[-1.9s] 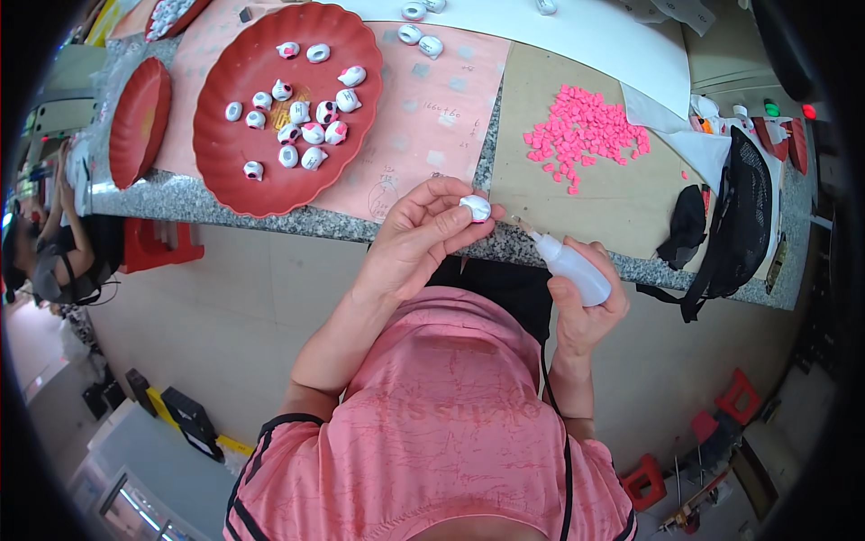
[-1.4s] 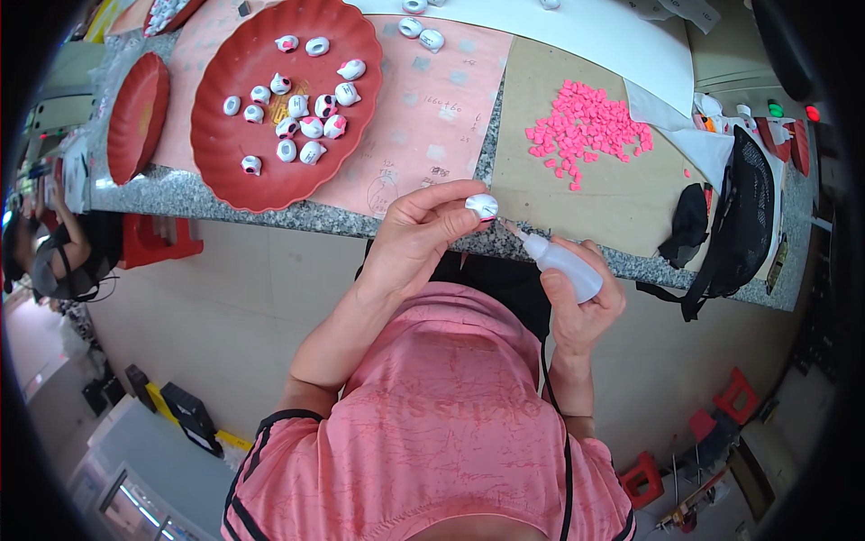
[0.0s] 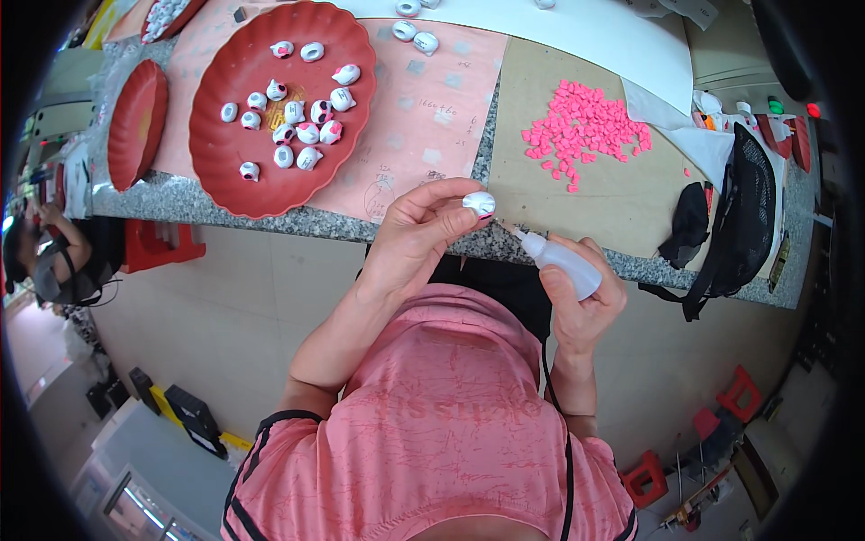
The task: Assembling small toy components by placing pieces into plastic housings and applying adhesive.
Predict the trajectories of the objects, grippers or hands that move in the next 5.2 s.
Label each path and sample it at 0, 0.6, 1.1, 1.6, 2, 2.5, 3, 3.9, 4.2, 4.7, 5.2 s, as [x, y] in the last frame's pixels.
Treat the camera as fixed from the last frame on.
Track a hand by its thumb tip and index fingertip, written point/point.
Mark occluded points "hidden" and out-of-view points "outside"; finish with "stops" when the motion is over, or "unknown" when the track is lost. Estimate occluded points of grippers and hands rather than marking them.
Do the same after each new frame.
translucent glue bottle: [564, 265] [578, 257] [523, 182] [525, 182] [525, 182] [525, 182] [525, 182] [525, 182] [525, 185] [585, 254] [576, 268]
white toy housing: hidden [476, 207] [449, 214] [474, 222] [498, 233] [503, 243] [499, 245] [333, 92] [290, 59] stops
white toy housing: [426, 42] [426, 42] [426, 42] [426, 42] [426, 42] [426, 42] [426, 42] [426, 42] [447, 88] [485, 189] [486, 199]
small pink plastic piece: [572, 188] [572, 188] [572, 188] [571, 180] [515, 242] [514, 240] [511, 243] hidden hidden hidden hidden
right hand: [542, 266]/[561, 236] [549, 261]/[571, 229] [529, 201]/[548, 181] [582, 195]/[585, 187] [527, 244]/[533, 230] [526, 244]/[529, 237] [516, 240]/[523, 236] [529, 219]/[550, 203] [510, 199]/[537, 173] [562, 256]/[581, 228] [551, 272]/[568, 237]

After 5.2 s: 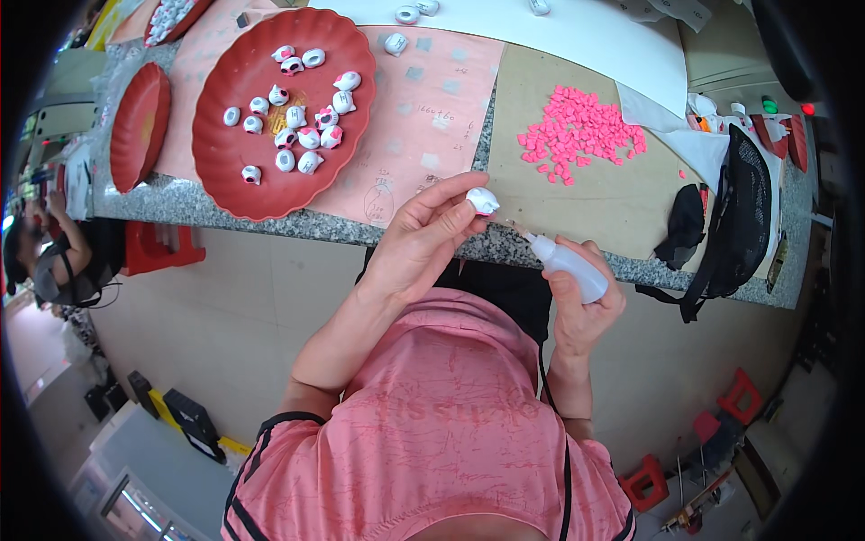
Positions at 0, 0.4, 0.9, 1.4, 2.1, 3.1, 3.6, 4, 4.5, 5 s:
translucent glue bottle: [572, 268] [568, 261] [570, 261] [570, 258] [565, 264] [518, 193] stops
white toy housing: [482, 202] [483, 201] [483, 200] [486, 205] [481, 201] [463, 218] [489, 230] [498, 240] [498, 250] [488, 256]
small pink plastic piece: hidden hidden hidden hidden hidden [566, 182] [550, 220] [533, 234] [509, 253] [501, 257]
right hand: [547, 272]/[563, 238] [540, 261]/[560, 234] [552, 260]/[562, 234] [545, 258]/[562, 232] [547, 261]/[560, 233] [545, 213]/[571, 186] [553, 228]/[558, 216] [523, 246]/[526, 229] [517, 250]/[525, 241] [505, 255]/[515, 250]

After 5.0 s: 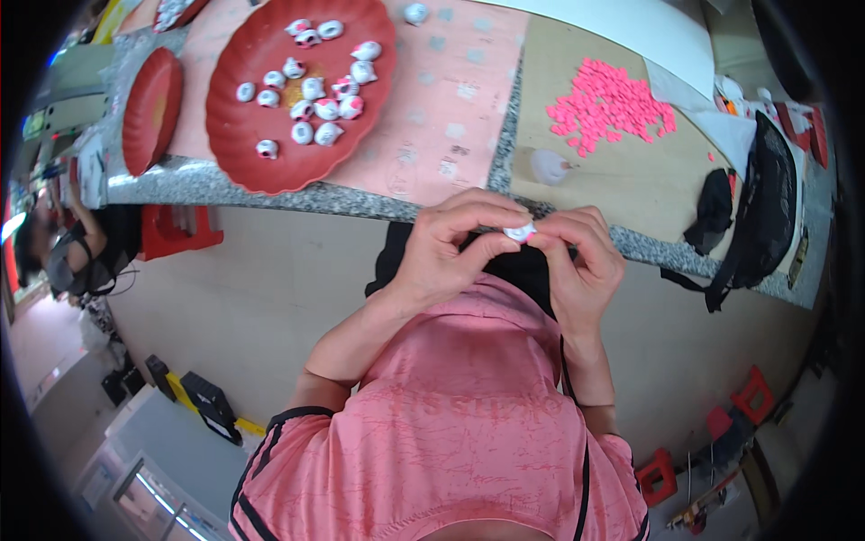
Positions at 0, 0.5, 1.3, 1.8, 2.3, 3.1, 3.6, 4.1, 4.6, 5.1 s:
translucent glue bottle: [549, 166] [549, 166] [626, 238] [604, 242] [604, 240] [606, 242] [611, 202] [556, 167] stops
white toy housing: [519, 233] [370, 121] [322, 92] stops
white toy housing: [415, 14] [415, 14] [505, 152] [517, 174] [517, 176] [512, 176] [505, 180] [503, 197] [521, 203] [531, 218]
small pink plastic piece: hidden hidden hidden hidden hidden hidden hidden hidden [581, 194] [544, 219]
left hand: [511, 240]/[523, 221] [390, 137]/[380, 108] [499, 154]/[512, 128] [514, 187]/[519, 155] [515, 189]/[519, 156] [513, 188]/[515, 156] [501, 190]/[506, 163] [499, 207]/[504, 180] [514, 210]/[520, 186] [530, 231]/[538, 203]
right hand: [535, 232]/[546, 227] [564, 217]/[579, 203] [604, 240]/[625, 207] [578, 246]/[598, 216] [577, 243]/[596, 216] [581, 244]/[600, 218] [597, 203]/[617, 178] [590, 193]/[603, 175] [594, 201]/[602, 192] [560, 234]/[565, 222]

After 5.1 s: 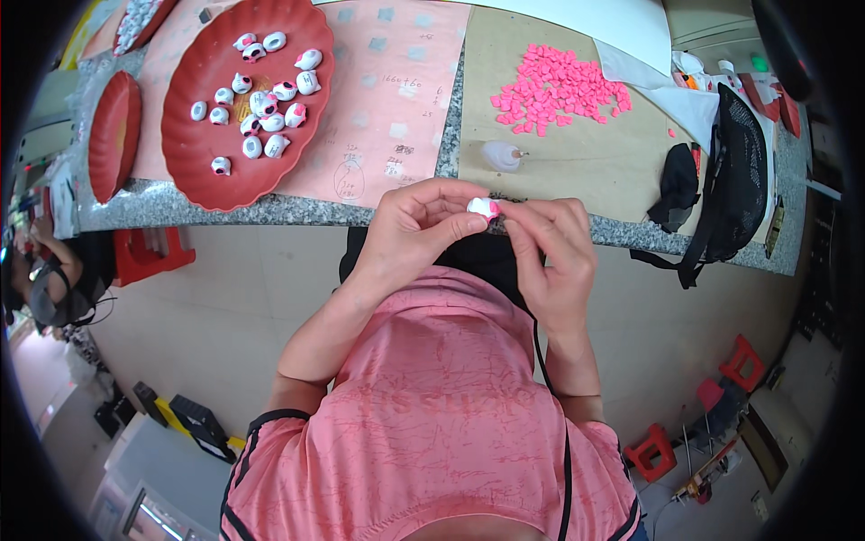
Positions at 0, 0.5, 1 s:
white toy housing: [481, 208] [491, 222] [470, 228]
small pink plastic piece: [493, 208] [486, 218] [480, 229]
left hand: [481, 222]/[487, 193] [486, 233]/[499, 209] [470, 237]/[479, 214]
right hand: [511, 221]/[515, 209] [503, 222]/[515, 212] [483, 228]/[496, 216]

